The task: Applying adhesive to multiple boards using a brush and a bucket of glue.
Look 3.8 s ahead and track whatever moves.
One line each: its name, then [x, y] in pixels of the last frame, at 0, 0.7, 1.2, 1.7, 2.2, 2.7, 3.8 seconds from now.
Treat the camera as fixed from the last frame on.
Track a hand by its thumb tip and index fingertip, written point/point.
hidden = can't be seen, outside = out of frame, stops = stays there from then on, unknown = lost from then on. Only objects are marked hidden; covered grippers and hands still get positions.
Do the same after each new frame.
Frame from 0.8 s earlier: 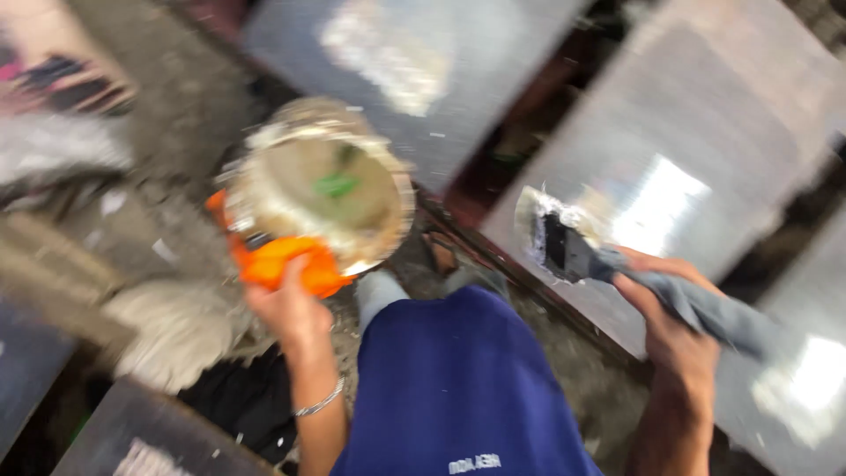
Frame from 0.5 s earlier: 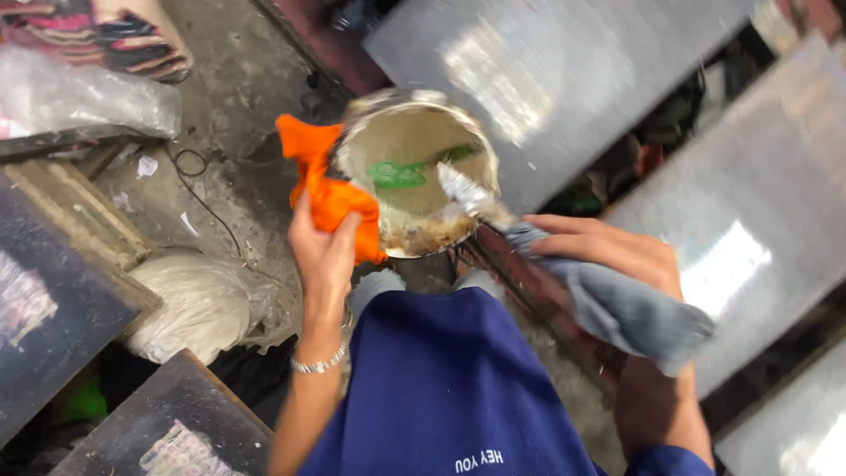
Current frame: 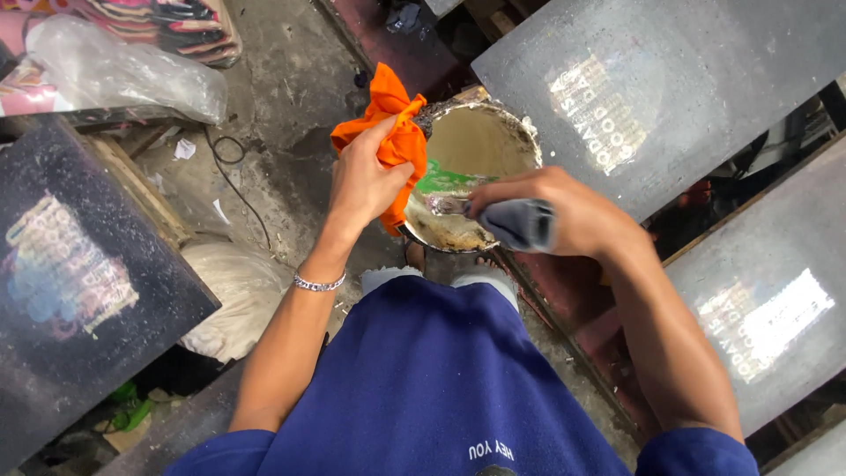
glue bucket: [469, 172] [460, 175] [448, 158] [442, 152] [415, 126] [325, 54] outside
orange cloth: [389, 139] [380, 133] [374, 118] [365, 96] [345, 81] [255, 26] outside
brush with gray cloth-wrapped handle: [492, 216] [442, 196] [440, 169] [412, 168] [472, 126] [678, 81] outside
left hand: [407, 168]/[402, 117] [403, 166]/[402, 122] [397, 148]/[395, 102] [379, 135]/[376, 86] [354, 110]/[351, 62] [262, 40]/[261, 0] outside
right hand: [491, 235]/[466, 221] [445, 206]/[432, 189] [444, 196]/[431, 174] [413, 189]/[411, 172] [453, 147]/[458, 129] [670, 88]/[675, 75] outside

